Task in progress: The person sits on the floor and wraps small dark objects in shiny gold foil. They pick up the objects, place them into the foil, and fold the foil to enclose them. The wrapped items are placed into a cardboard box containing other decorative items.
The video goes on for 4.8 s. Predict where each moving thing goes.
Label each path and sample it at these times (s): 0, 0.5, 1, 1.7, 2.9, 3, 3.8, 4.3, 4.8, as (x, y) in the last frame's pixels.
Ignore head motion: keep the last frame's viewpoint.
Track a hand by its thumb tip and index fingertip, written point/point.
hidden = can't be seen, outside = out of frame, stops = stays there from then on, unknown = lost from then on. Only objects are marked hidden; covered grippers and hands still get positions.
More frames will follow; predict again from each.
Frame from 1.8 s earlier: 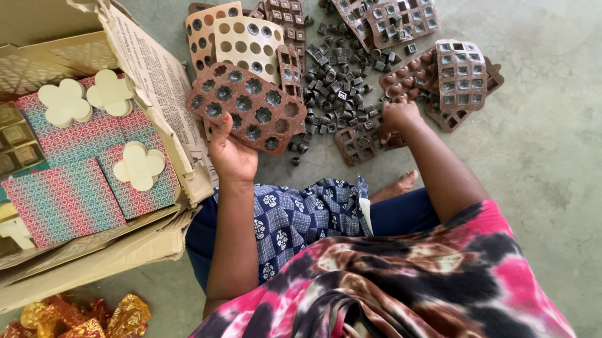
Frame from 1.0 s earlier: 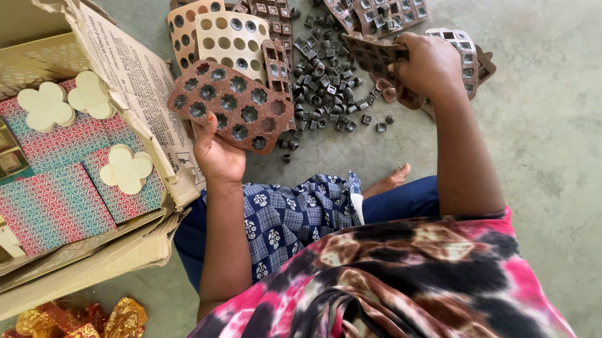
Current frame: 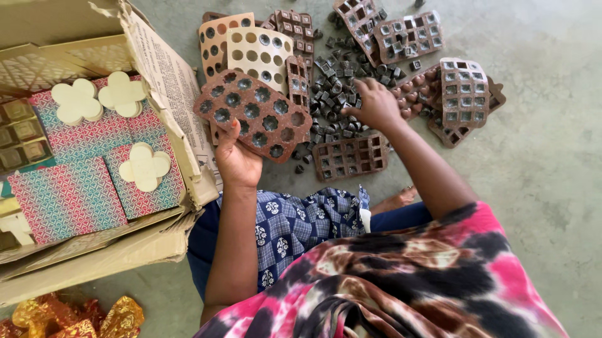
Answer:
brown mold with flower-shaped cavities: (252, 115) (253, 116) (256, 126) (336, 117) (170, 214) (172, 211) (169, 207) (164, 202) (163, 203)
red pouch with gold print: hidden hidden hidden hidden (4, 289) outside outside (161, 259) (161, 259)
red pouch with gold print: hidden hidden hidden hidden hidden hidden outside (121, 337) outside
orange pouch with gold print: hidden hidden hidden hidden (122, 311) (122, 311) (152, 317) (165, 292) (171, 283)
orange pouch with gold print: hidden hidden hidden outside outside outside outside (112, 281) (147, 263)
left hand: (235, 124)/(227, 102) (236, 123)/(229, 101) (242, 130)/(237, 109) (329, 130)/(307, 92) (42, 276)/(39, 271) (14, 296)/(8, 289) (22, 306)/(17, 301) (137, 286)/(135, 281) (164, 277)/(164, 279)
right hand: (343, 114)/(359, 84) (344, 126)/(342, 107) (351, 116)/(357, 89) (352, 97)/(335, 98) (165, 200)/(158, 198) (166, 197)/(158, 195) (166, 193)/(157, 192) (160, 189)/(152, 189) (158, 190)/(150, 188)

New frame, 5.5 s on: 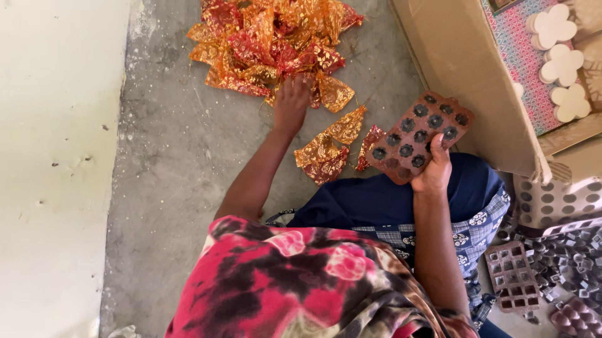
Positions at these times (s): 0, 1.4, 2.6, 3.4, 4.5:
red pouch with gold rose print: hidden hidden (327, 61) (341, 83) (336, 70)
red pouch with gold print: (326, 58) (320, 60) (343, 151) stops
left hand: (300, 98)/(308, 78) (307, 77)/(299, 69) (329, 77)/(329, 45) (332, 74)/(336, 73) (323, 56)/(328, 51)

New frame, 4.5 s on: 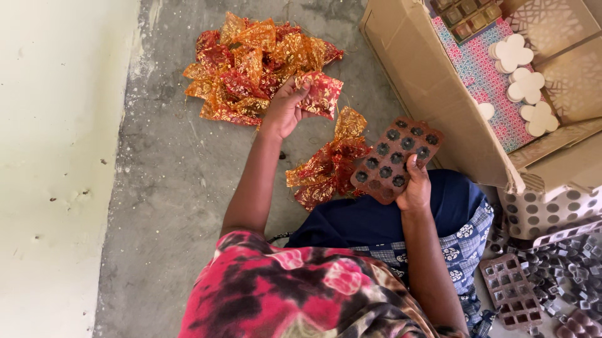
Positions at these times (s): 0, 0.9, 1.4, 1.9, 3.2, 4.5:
brown mold with flower-shaped cavities: (397, 161) (396, 163) (458, 208) (562, 287) outside outside
red pouch with gold rose print: (319, 95) (332, 103) (385, 129) (484, 211) (577, 275) (580, 278)
left hand: (306, 83)/(311, 79) (325, 94)/(323, 87) (370, 118)/(374, 107) (477, 197)/(485, 187) (569, 274)/(574, 268) (572, 278)/(572, 270)
right hand: (415, 156)/(408, 144) (415, 157)/(407, 146) (473, 202)/(465, 184) (558, 284)/(548, 265) (587, 286)/(594, 281) outside

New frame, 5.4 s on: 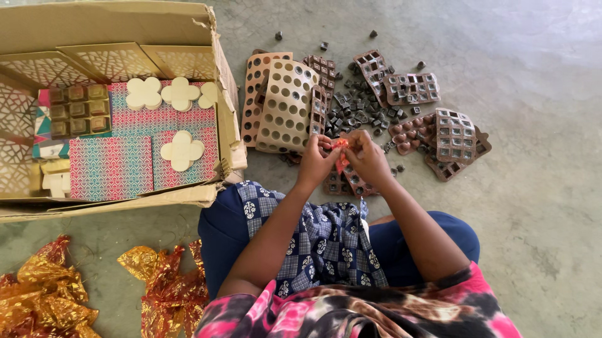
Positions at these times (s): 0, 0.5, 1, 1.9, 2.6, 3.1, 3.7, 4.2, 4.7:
brown mold with flower-shaped cavities: (357, 175) (357, 175) (357, 175) (357, 175) (357, 175) (357, 175) (357, 175) (356, 157) (353, 145)
red pouch with gold rose print: (340, 152) (330, 153) (335, 155) (344, 134) (344, 143) (312, 131) (268, 168) stops
small dark molded piece: hidden hidden hidden hidden hidden (371, 133) (367, 127) (365, 145) hidden
left hand: (341, 151)/(329, 142) (328, 146)/(321, 137) (333, 149)/(331, 145) (329, 137)/(334, 134) (330, 137)/(327, 136) (294, 128)/(291, 128) (324, 147)/(314, 132) (348, 176)/(345, 180) (338, 165)/(333, 161)
right hand: (345, 150)/(354, 140) (355, 151)/(355, 140) (340, 158)/(337, 153) (355, 147)/(352, 129) (359, 145)/(342, 137) (373, 130)/(369, 121) (376, 125)/(375, 126) (363, 155)/(363, 148) (352, 175)/(354, 168)

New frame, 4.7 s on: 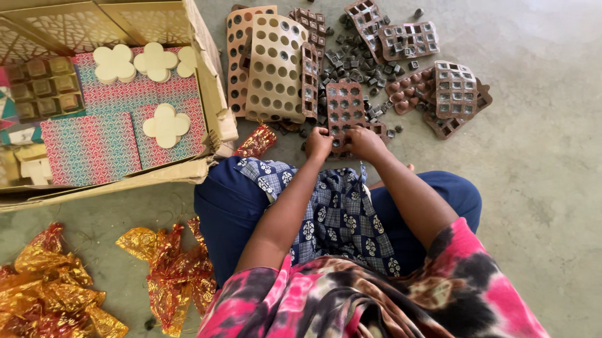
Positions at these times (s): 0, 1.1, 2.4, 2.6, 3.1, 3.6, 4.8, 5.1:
brown mold with flower-shaped cavities: (346, 117) (343, 117) (349, 130) stops
orange pouch with gold print: hidden hidden hidden (38, 289) (73, 263) (66, 280) (115, 262) (141, 271)
left hand: (331, 136)/(325, 132) (326, 138)/(324, 131) (126, 303)/(111, 304) (109, 286)/(72, 304) (69, 270)/(61, 265) (64, 293)/(61, 281) (65, 337)/(52, 330) (85, 319)/(80, 280)
right hand: (346, 147)/(347, 140) (350, 142)/(352, 141) (141, 228)/(148, 222) (159, 208)/(165, 205) (164, 211)/(174, 209) (123, 243)/(110, 253) (144, 236)/(134, 232) (164, 234)/(153, 228)

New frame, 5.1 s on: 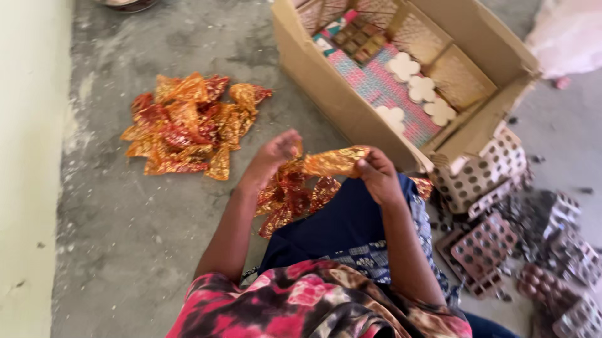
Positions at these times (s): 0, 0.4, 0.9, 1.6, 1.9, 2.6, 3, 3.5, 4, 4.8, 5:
red pouch with gold rose print: (422, 188) (422, 188) (422, 188) (422, 188) (422, 188) (422, 188) (422, 188) (422, 188) (422, 188) (413, 188) (319, 176)
orange pouch with gold print: (336, 162) (485, 225) (557, 259) (539, 259) (540, 259) (547, 259) (569, 259) (451, 211) (337, 212) (337, 212) hidden
small dark molded piece: hidden hidden hidden hidden hidden hidden (466, 249) (538, 261) (527, 261) (534, 264) (525, 263)
left hand: (295, 148)/(295, 130) (433, 211)/(439, 202) (488, 231)/(500, 245) (489, 255)/(493, 258) (494, 259)/(495, 259) (485, 258)/(482, 257) (485, 232)/(484, 245) (406, 205)/(399, 202) (374, 197)/(372, 181) (396, 193)/(398, 188) (317, 184)/(312, 174)
right hand: (360, 162)/(358, 153) (506, 230)/(511, 223) (567, 265)/(571, 265) (554, 259)/(554, 257) (550, 256)/(552, 254) (565, 263)/(566, 260) (574, 269)/(572, 267) (543, 259)/(538, 253) (528, 261)/(527, 258) (535, 263)/(539, 264) (527, 263)/(533, 265)

